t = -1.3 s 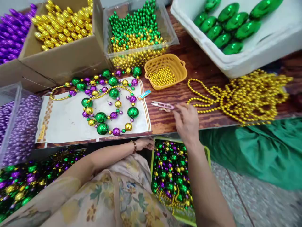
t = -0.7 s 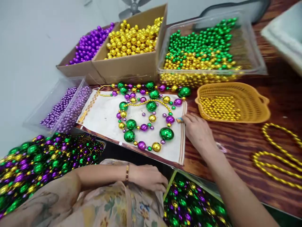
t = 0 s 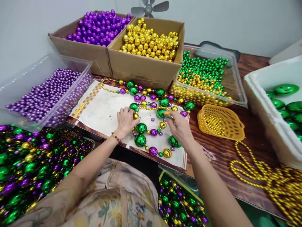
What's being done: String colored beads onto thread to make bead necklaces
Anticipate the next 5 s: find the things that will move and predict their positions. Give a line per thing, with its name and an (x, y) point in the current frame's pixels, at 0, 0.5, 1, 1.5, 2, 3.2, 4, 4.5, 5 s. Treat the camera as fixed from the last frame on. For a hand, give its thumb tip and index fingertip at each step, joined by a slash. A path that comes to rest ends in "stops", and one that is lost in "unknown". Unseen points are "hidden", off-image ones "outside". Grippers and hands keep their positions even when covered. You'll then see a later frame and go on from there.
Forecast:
green, purple and gold bead necklace: (153, 131) (149, 131) (142, 133) (142, 134) (139, 135) stops
small blue and orange lighter: (168, 114) (154, 112) (143, 121) (142, 106) hidden hidden hidden hidden hidden
left hand: (139, 118)/(135, 116) (136, 116)/(137, 108) (120, 104)/(130, 105) (117, 109)/(128, 108) (117, 110)/(128, 112) (119, 111)/(128, 112) stops
right hand: (168, 118)/(165, 114) (152, 116)/(151, 118) (141, 125)/(139, 124) (142, 107)/(144, 117) (133, 101)/(140, 114) (134, 103)/(142, 115) (134, 105)/(142, 116) stops

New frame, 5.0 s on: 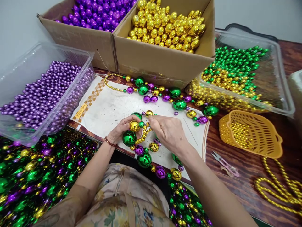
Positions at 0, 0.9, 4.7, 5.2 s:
green, purple and gold bead necklace: (151, 146) (163, 148) hidden hidden
left hand: (130, 125)/(139, 123) (134, 123)/(140, 119) (199, 190)/(176, 178) (212, 187)/(184, 172)
right hand: (150, 115)/(154, 130) (211, 141)/(208, 137) unknown

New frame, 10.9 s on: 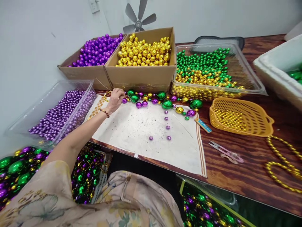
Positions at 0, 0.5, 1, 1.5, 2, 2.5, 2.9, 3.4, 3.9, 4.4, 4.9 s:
long strand of small gold beads: (285, 165) outside outside outside outside outside outside outside outside outside outside
left hand: (124, 95)/(125, 97) (129, 102)/(120, 107) (176, 151)/(168, 153) (179, 144)/(174, 143) (180, 145)/(174, 143) (182, 148)/(176, 146) (184, 150)/(179, 148) (185, 153)/(182, 154) (187, 158)/(185, 159) (187, 155)/(185, 151) (174, 147)/(175, 153)

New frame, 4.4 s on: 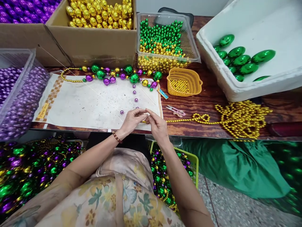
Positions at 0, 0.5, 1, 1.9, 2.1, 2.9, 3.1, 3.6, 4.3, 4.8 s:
long strand of small gold beads: (229, 120) (227, 120) (224, 119) (223, 119) (224, 119) (232, 120) (232, 121) (241, 122) (239, 122) (172, 108)
left hand: (149, 115)/(149, 113) (140, 113)/(142, 117) (142, 111)/(143, 114) (145, 111)/(141, 115) (144, 112)/(141, 115) (137, 108)/(135, 112) (137, 101)/(135, 105) (138, 108)/(137, 113) (139, 117)/(125, 115) (74, 99)/(73, 103)
right hand: (148, 116)/(144, 110) (146, 115)/(143, 114) (143, 109)/(141, 111) (150, 100)/(153, 105) (149, 101)/(152, 105) (193, 92)/(195, 93) (138, 109)/(137, 107) (136, 112)/(137, 112) (179, 119)/(177, 117) (201, 112)/(204, 108)

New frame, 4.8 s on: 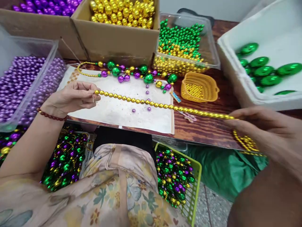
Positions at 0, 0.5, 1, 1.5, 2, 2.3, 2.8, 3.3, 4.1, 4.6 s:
long strand of small gold beads: (198, 112) (127, 117) (121, 123) (122, 123) (145, 121) (144, 123) (118, 124) (125, 123) (240, 111) (258, 118)
left hand: (98, 93)/(95, 97) (63, 113)/(63, 117) (61, 115)/(62, 118) (62, 117)/(63, 118) (62, 118)/(60, 120) (62, 118)/(60, 120) (62, 116)/(63, 118) (61, 115)/(61, 116) (155, 118)/(155, 123) (131, 118)/(129, 125)
right hand: (225, 119)/(225, 116) (141, 120)/(146, 121) (126, 125)/(129, 125) (127, 126)/(127, 128) (125, 127)/(128, 127) (121, 125)/(121, 127) (121, 126)/(124, 128) (124, 125)/(124, 126) (182, 116)/(179, 117) unknown

